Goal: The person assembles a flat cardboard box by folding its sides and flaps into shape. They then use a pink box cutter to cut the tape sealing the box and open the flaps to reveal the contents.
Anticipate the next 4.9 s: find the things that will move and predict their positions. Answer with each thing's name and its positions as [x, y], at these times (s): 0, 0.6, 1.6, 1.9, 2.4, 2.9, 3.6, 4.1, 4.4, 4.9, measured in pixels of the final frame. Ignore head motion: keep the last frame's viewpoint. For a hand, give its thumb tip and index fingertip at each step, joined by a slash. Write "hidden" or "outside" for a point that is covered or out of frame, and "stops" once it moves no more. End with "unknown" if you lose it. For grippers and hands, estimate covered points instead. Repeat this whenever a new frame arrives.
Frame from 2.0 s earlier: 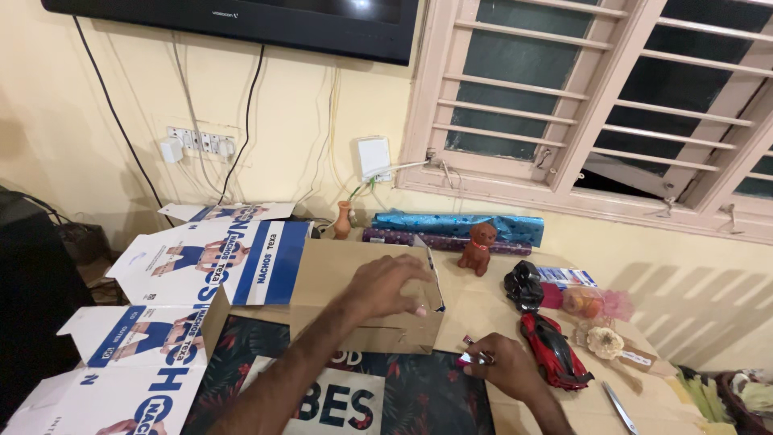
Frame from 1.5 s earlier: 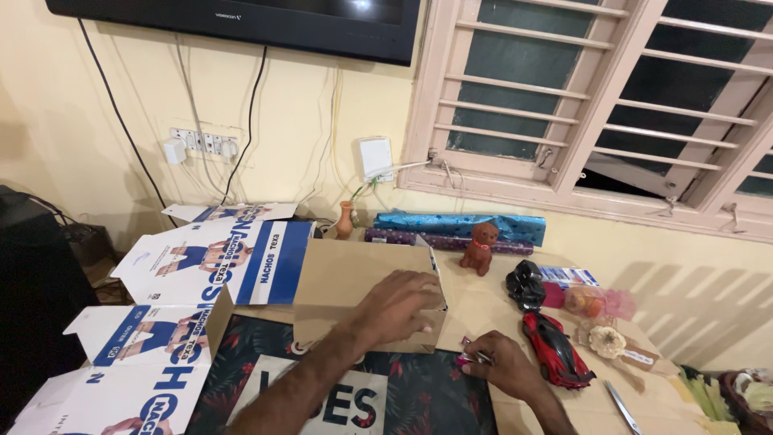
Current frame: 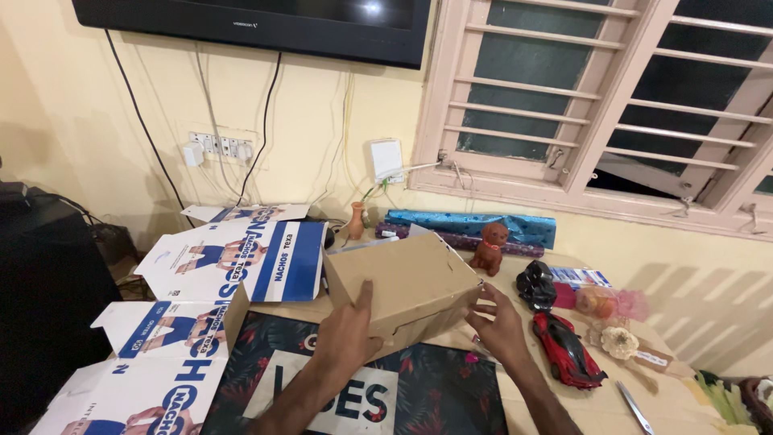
brown cardboard box with blue and white printed inside: [401, 290] [405, 290] [398, 280] [409, 286] [413, 284] [417, 305] [427, 317] [445, 323] [450, 325] [455, 321]
left hand: [378, 344]/[362, 278] [398, 368]/[383, 301] [429, 367]/[416, 313] [394, 324]/[361, 259] [380, 299]/[367, 289] [508, 392]/[479, 337] [366, 300]/[356, 273] [403, 321]/[384, 294] [411, 314]/[385, 299] [405, 312]/[383, 288]
right hand: [465, 312]/[486, 286] [466, 351]/[468, 328] [447, 318]/[443, 311] [460, 332]/[462, 315] [440, 339]/[469, 305] [507, 280]/[506, 263] [495, 284]/[488, 268] [423, 305]/[428, 294] [421, 316]/[427, 298] [416, 329]/[425, 293]

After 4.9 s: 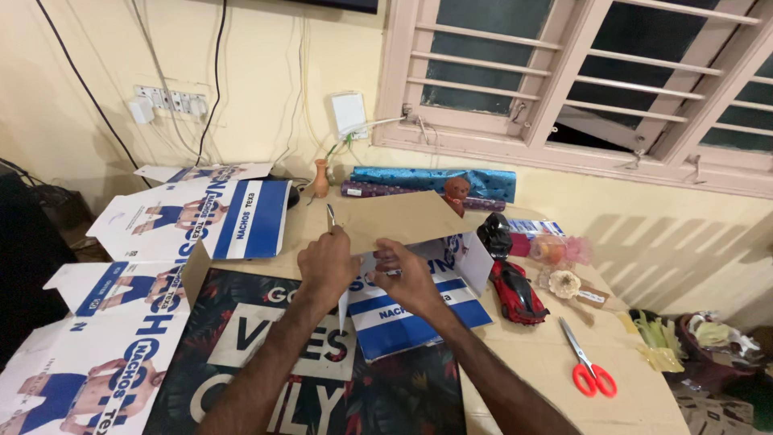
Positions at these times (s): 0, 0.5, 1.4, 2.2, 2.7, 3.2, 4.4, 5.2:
brown cardboard box with blue and white printed inside: [408, 268] [403, 270] [405, 268] [379, 251] [382, 246] [384, 244] [371, 238] [377, 235]
left hand: [360, 263]/[338, 241] [360, 262]/[341, 252] [361, 267]/[344, 250] [345, 281]/[354, 257] [347, 271]/[358, 258] [357, 264]/[368, 260] [363, 269]/[379, 251] [362, 257]/[374, 250]
right hand: [371, 278]/[378, 244] [371, 276]/[375, 245] [373, 257]/[376, 249] [390, 259]/[389, 226] [396, 257]/[406, 232] [398, 258]/[395, 239] [415, 273]/[411, 266] [490, 271]/[488, 260]

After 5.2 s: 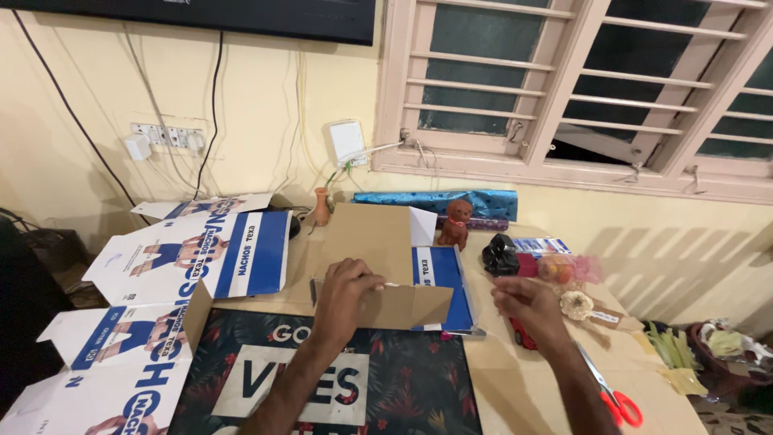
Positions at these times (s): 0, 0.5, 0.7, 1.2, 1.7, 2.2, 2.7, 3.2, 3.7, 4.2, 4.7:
small pink and silver stapler: [464, 334] [457, 336] [467, 342] [468, 320] [457, 304] [410, 290] [397, 295] [404, 291] [406, 291] [379, 298] [361, 292]
left hand: [370, 289]/[382, 281] [362, 295]/[354, 267] [353, 296]/[346, 273] [355, 286]/[347, 274] [339, 294]/[326, 263] [350, 291]/[342, 281] [342, 309]/[335, 300] [344, 308]/[341, 302] [357, 306]/[351, 303] [356, 295]/[351, 289] [346, 299]/[355, 282]
right hand: [500, 296]/[497, 285] [470, 350]/[469, 337] [485, 355]/[483, 346] [490, 328]/[474, 307] [455, 304]/[452, 308] [399, 303]/[406, 298] [401, 298]/[400, 294] [411, 293]/[409, 287] [411, 300]/[409, 289] [376, 318]/[366, 294] [370, 304]/[357, 281]

